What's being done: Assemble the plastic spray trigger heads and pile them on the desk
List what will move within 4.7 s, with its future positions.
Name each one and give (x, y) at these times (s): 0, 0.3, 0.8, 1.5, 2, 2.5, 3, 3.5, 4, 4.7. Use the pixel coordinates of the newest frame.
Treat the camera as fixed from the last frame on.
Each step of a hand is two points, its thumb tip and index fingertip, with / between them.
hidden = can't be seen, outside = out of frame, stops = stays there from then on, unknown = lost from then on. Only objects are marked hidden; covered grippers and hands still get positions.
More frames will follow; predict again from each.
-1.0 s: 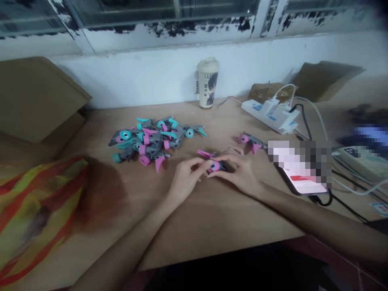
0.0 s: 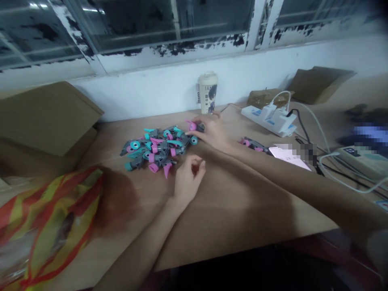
pink and grey spray trigger head: (196, 127) (181, 140) hidden hidden hidden hidden hidden hidden hidden hidden
pink and grey spray trigger head: (253, 145) (253, 145) (253, 145) (229, 167) (223, 179) (222, 176) (221, 174) (224, 172) (226, 167) (225, 173)
small white ring gasket: hidden hidden hidden (222, 164) hidden hidden hidden hidden (208, 156) (220, 168)
left hand: (203, 164)/(200, 162) (206, 169)/(202, 163) (211, 167)/(207, 165) (215, 169)/(212, 165) (216, 177)/(214, 171) (216, 173)/(215, 169) (213, 172)/(208, 168) (212, 169)/(214, 172) (206, 158)/(206, 164) (214, 172)/(211, 171)
right hand: (187, 130)/(191, 125) (171, 148)/(174, 136) (250, 139)/(251, 135) (220, 173)/(218, 163) (211, 186)/(211, 173) (210, 180)/(212, 172) (213, 174)/(213, 169) (216, 171)/(217, 166) (218, 172)/(220, 160) (216, 178)/(218, 165)

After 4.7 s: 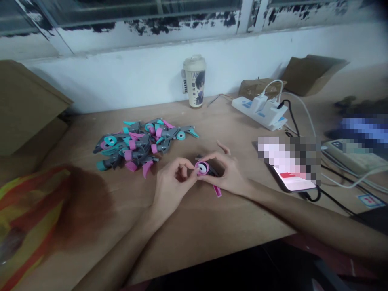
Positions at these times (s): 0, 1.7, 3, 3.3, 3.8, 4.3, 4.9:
pile of pink and teal spray heads: (138, 145) (138, 145) (132, 145) (142, 138) (187, 132) (206, 125) (207, 124)
small white ring gasket: (202, 168) (205, 160) hidden hidden hidden hidden hidden
left hand: (197, 172)/(193, 171) (188, 165)/(190, 167) (83, 125)/(96, 129) unknown
right hand: (198, 179)/(201, 165) (199, 169)/(205, 161) (163, 136)/(175, 116) (164, 139)/(170, 117) (201, 132)/(204, 113) (226, 163)/(222, 126) (217, 146)/(220, 125)

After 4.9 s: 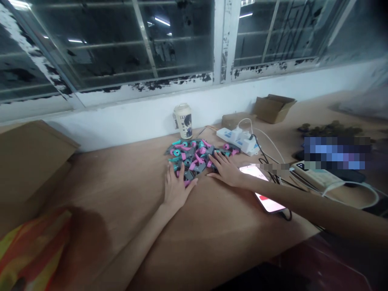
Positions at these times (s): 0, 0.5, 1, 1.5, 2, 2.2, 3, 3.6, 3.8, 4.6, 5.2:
pink and grey spray trigger head: hidden (186, 178) (194, 205) (197, 202) (196, 215) (196, 221) (197, 215) (195, 209) (194, 206) (192, 210) (193, 210)
small white ring gasket: hidden hidden hidden hidden (186, 209) hidden hidden hidden (180, 196) (186, 202) hidden
left hand: (195, 181)/(183, 164) (185, 191)/(179, 186) (183, 218)/(183, 215) (187, 208)/(191, 212) (186, 206)/(184, 204) (187, 218)/(186, 208) (188, 214)/(187, 205) (184, 206)/(185, 208) (175, 200)/(176, 201) (182, 204)/(180, 205) (185, 207)/(184, 208)
right hand: (208, 176)/(209, 156) (198, 196)/(195, 176) (197, 200)/(194, 188) (189, 203)/(191, 192) (186, 222)/(182, 208) (187, 230)/(185, 213) (186, 225)/(188, 210) (186, 210)/(187, 201) (185, 207)/(188, 197) (184, 214)/(184, 200) (186, 213)/(184, 201)

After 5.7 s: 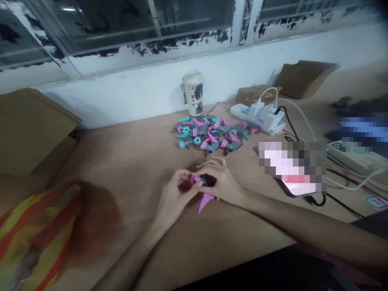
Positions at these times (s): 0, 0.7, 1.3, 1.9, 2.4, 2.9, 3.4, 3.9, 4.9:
pink and grey spray trigger head: (205, 188) (151, 164) (135, 163) stops
teal and grey spray trigger head: (185, 142) (185, 142) (185, 142) (189, 164) (199, 171) (196, 176) (197, 174) (196, 171) (202, 167)
left hand: (198, 183)/(192, 175) (142, 161)/(141, 161) (183, 153)/(176, 142) (190, 171)/(187, 162) (195, 179)/(195, 174) (198, 184)/(195, 181) (199, 182)/(195, 179) (195, 182)/(193, 178) (182, 174)/(182, 177)
right hand: (194, 187)/(194, 179) (197, 179)/(198, 173) (197, 177)/(199, 174) (197, 182)/(197, 167) (197, 184)/(195, 174) (196, 189)/(194, 182) (196, 189)/(195, 182) (195, 185)/(196, 181) (199, 178)/(198, 170)

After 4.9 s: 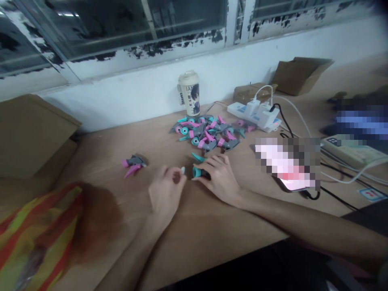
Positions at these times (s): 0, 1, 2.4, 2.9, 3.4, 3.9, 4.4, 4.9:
teal and grey spray trigger head: (199, 166) (194, 169) (194, 168) (183, 166) (135, 161) stops
small white ring gasket: (183, 171) (194, 174) hidden hidden hidden hidden hidden hidden
pink and grey spray trigger head: hidden hidden (210, 144) (210, 144) (210, 144) (210, 144) (202, 142) (199, 166)
left hand: (180, 173)/(180, 176) (189, 179)/(189, 177) (190, 177)/(194, 174) (184, 173)/(177, 166) (137, 162)/(129, 158) (186, 172)/(186, 166) (184, 174)/(184, 169) (190, 175)/(190, 177)
right hand: (197, 177)/(195, 169) (194, 182)/(190, 171) (193, 182)/(191, 172) (192, 187)/(190, 166) (192, 187)/(192, 174) (205, 154)/(208, 151) (191, 149)/(202, 145) (196, 176)/(198, 165)

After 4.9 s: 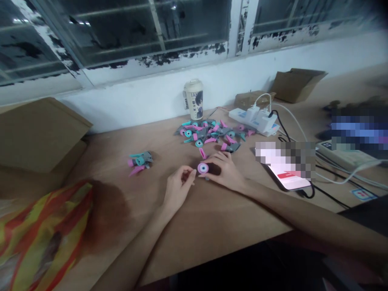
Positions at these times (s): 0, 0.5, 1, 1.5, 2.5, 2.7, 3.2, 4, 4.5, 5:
pink and grey spray trigger head: (205, 163) (202, 170) (203, 170) (203, 169) (200, 171) (201, 170) (204, 168) (203, 168) (205, 170) (205, 171)
small white ring gasket: (203, 168) (200, 176) hidden hidden hidden hidden hidden (201, 169) (201, 171) (202, 173)
left hand: (195, 173)/(195, 175) (201, 177)/(201, 176) (201, 177)/(201, 179) (202, 177)/(199, 181) (199, 179)/(199, 179) (199, 178)/(198, 178) (198, 177)/(198, 180) (197, 171)/(199, 175) (198, 174)/(193, 177) (200, 177)/(200, 175)
right hand: (201, 174)/(202, 164) (200, 180)/(199, 173) (200, 183)/(198, 177) (201, 181)/(199, 175) (198, 183)/(197, 176) (199, 182)/(196, 177) (202, 176)/(197, 172) (202, 175)/(200, 165) (201, 177)/(198, 167) (201, 177)/(202, 171)

